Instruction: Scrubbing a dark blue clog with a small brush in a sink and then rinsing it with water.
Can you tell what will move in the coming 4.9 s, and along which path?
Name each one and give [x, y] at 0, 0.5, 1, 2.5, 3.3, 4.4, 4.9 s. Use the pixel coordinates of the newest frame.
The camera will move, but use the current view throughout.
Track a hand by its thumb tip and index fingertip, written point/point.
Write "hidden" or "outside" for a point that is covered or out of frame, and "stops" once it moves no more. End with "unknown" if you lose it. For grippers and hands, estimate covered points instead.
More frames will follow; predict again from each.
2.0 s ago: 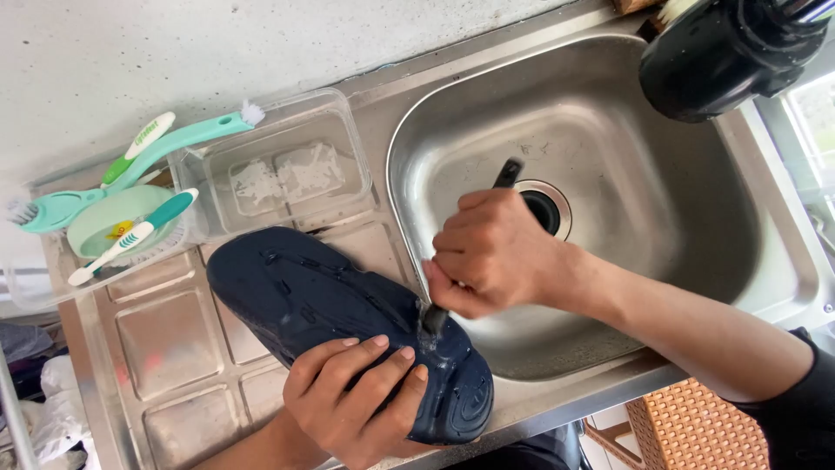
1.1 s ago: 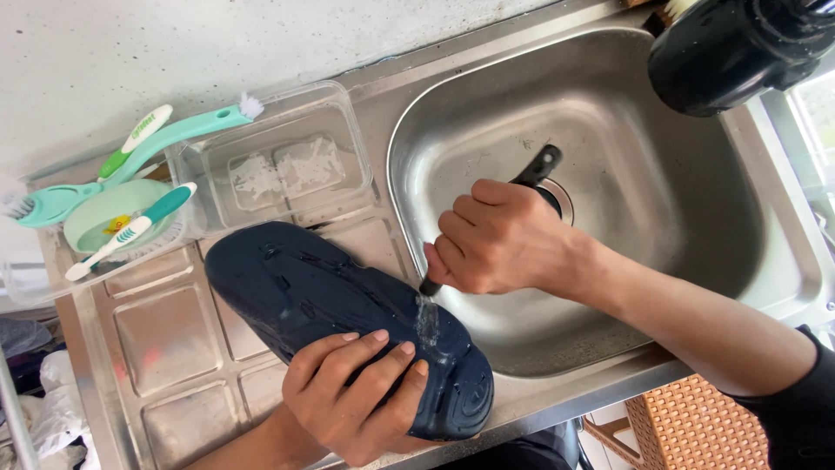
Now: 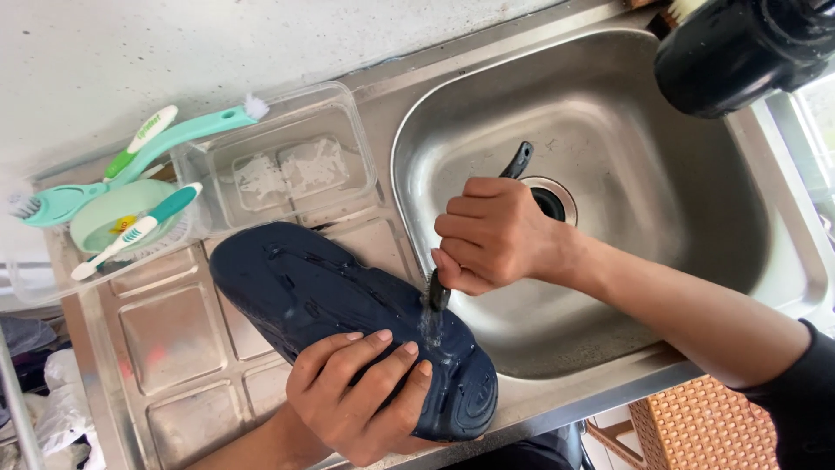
small black brush: [478, 228] [464, 239] [477, 224] [474, 240] [478, 212] [469, 249] [479, 209]
left hand: [420, 381]/[424, 373] [420, 392]/[424, 373] [429, 443]/[426, 372] [430, 437]/[426, 372] [430, 440]/[425, 372] [420, 366]/[423, 383] [445, 432]/[418, 374]
right hand: [437, 248]/[478, 253] [429, 257]/[464, 259] [432, 242]/[472, 249] [432, 253]/[471, 259] [432, 228]/[473, 236] [425, 271]/[464, 270] [421, 218]/[465, 233]

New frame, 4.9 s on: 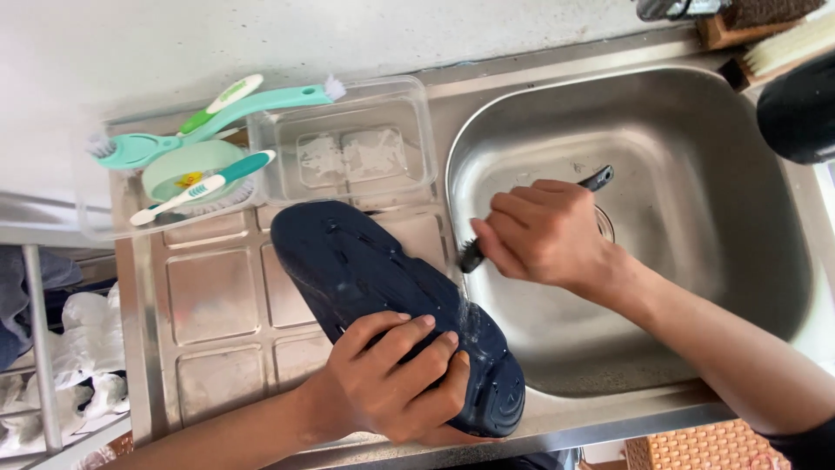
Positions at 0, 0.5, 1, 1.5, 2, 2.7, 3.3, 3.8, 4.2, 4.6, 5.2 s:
small black brush: [535, 219] [531, 240] [514, 259] [526, 233] [528, 245] [532, 256] [525, 256] [526, 235] [519, 253] [525, 231] [526, 225]
left hand: [484, 427]/[459, 368] [462, 374]/[458, 374] [466, 374]/[455, 375] [459, 368]/[455, 372] [459, 367]/[455, 368] [460, 368]/[456, 368] [460, 373]/[461, 365] [455, 366]/[460, 363] [455, 368]/[460, 364] stops
right hand: [477, 219]/[515, 242] [477, 235]/[520, 263] [479, 260]/[506, 275] [478, 243]/[512, 258] [477, 255]/[513, 271] [487, 277]/[515, 283] [484, 266]/[519, 276] [482, 240]/[515, 258] [475, 262]/[510, 273] [476, 240]/[506, 253] [474, 230]/[512, 250]

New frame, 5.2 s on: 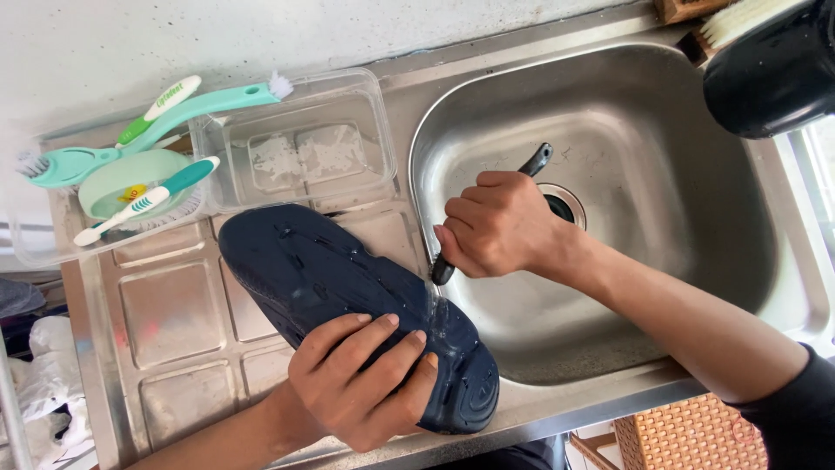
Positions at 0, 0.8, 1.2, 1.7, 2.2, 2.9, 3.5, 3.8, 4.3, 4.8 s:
dark blue clog: [359, 312] [358, 313] [347, 320] [347, 318] [348, 319] [344, 321] [345, 325] [346, 324] [347, 325] [351, 318]
small black brush: [492, 215] [493, 228] [496, 247] [494, 232] [493, 226] [485, 261] [484, 253] [486, 261] [493, 230] [497, 222]
left hand: [418, 376]/[429, 366] [426, 371]/[429, 367] [438, 400]/[442, 388] [439, 397]/[440, 386] [438, 397]/[442, 386] [448, 398]/[441, 392] [450, 401]/[446, 392] [445, 405]/[449, 395] [445, 408]/[449, 393] [448, 400]/[449, 386]
right hand: [440, 225]/[481, 242] [451, 240]/[475, 250] [462, 269]/[492, 273] [453, 243]/[478, 255] [455, 241]/[479, 246] [452, 292]/[484, 290] [452, 280]/[485, 282] [449, 287]/[485, 291] [454, 238]/[480, 253] [451, 240]/[487, 251]

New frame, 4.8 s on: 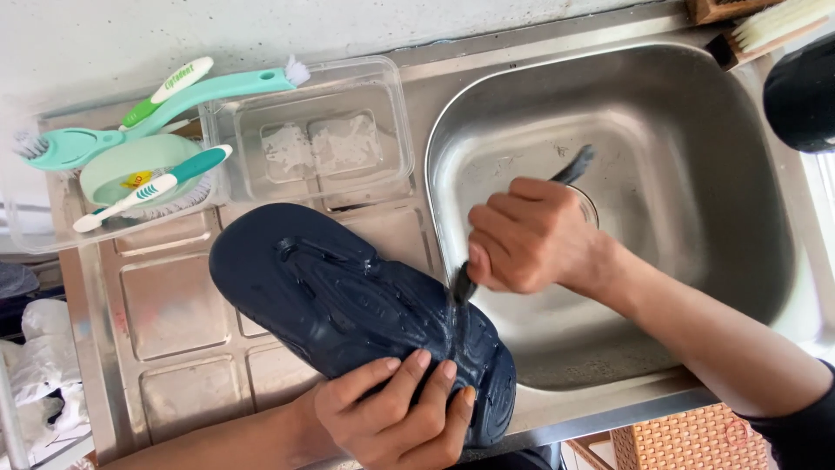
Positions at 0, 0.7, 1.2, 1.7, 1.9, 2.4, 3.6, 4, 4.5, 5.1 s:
dark blue clog: [364, 320] [365, 320] [365, 319] [364, 320] [362, 321] [365, 320] [395, 320] [394, 325] [398, 318] [397, 317]
small black brush: [519, 226] [527, 241] [534, 242] [532, 241] [523, 250] [518, 263] [508, 249] [485, 253] [491, 232] [510, 234]
left hand: [464, 408]/[464, 393] [459, 410]/[465, 395] [459, 411]/[465, 397] [461, 409]/[464, 397] [462, 415]/[465, 401] [460, 409]/[464, 399] [450, 421]/[441, 423] [450, 439]/[401, 447] [449, 421]/[408, 436] [452, 423]/[408, 434]
right hand: [472, 243]/[506, 254] [484, 255]/[516, 269] [488, 276]/[516, 274] [490, 273]/[518, 271] [484, 287]/[512, 283] [481, 290]/[511, 292] [438, 282]/[493, 290] [433, 283]/[479, 288] [440, 261]/[481, 268] [452, 272]/[499, 285]

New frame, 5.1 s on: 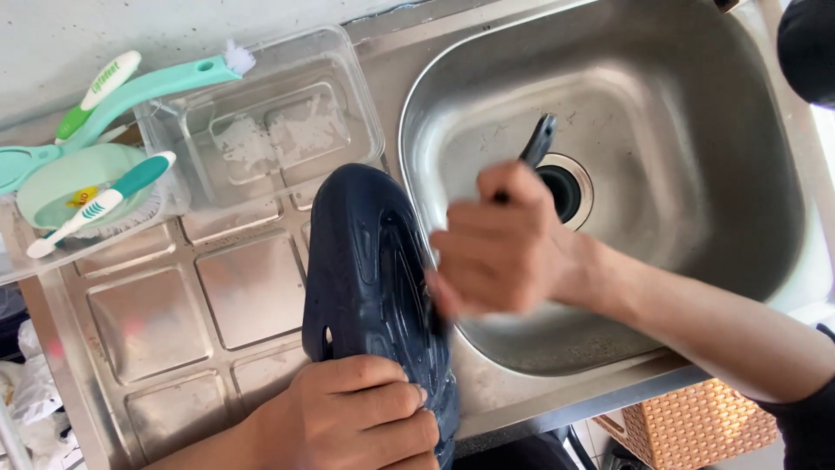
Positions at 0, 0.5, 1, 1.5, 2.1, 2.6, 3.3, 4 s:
dark blue clog: [378, 324] [375, 328] [385, 338] [377, 344] [370, 340] [374, 338] [375, 330] [377, 339]
small black brush: [491, 226] [485, 227] [485, 237] [477, 224] [481, 296] [481, 272] [479, 260] [475, 286]
right hand: [429, 275]/[484, 281] [430, 273]/[482, 274] [427, 268]/[478, 273] [430, 265]/[467, 257] [448, 371]/[482, 339] [447, 349]/[478, 320] [438, 340]/[462, 313] [437, 313]/[463, 300]

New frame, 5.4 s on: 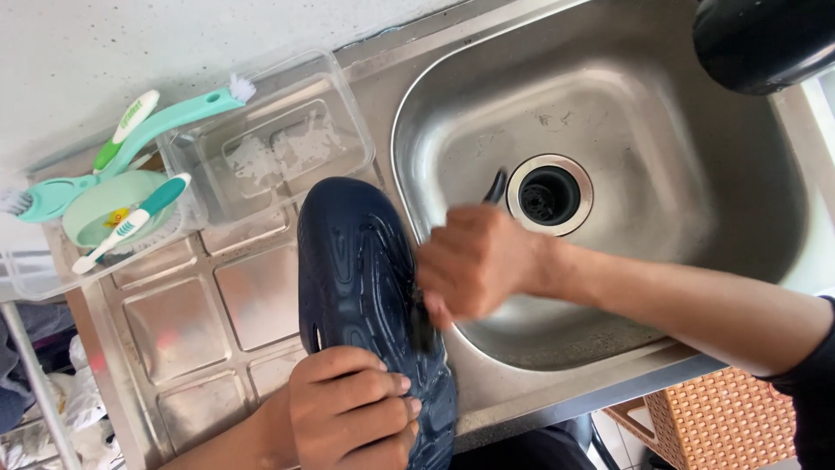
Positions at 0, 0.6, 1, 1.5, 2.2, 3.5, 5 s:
dark blue clog: [373, 326] [370, 327] [356, 328] [355, 325] [353, 328] [357, 326] [351, 333]
small black brush: [459, 261] [460, 229] [455, 253] [455, 226] [448, 280] [454, 228] [446, 273]
left hand: [424, 412]/[388, 432] [424, 404]/[399, 426] outside/[385, 416] [385, 455]/[379, 412] [386, 462]/[383, 414] [385, 456]/[383, 413] [375, 467]/[379, 415]
right hand: [424, 294]/[453, 285] [418, 251]/[450, 246] [422, 275]/[452, 271] [415, 233]/[451, 242] [413, 324]/[443, 305] [418, 251]/[452, 248] [415, 321]/[446, 296]

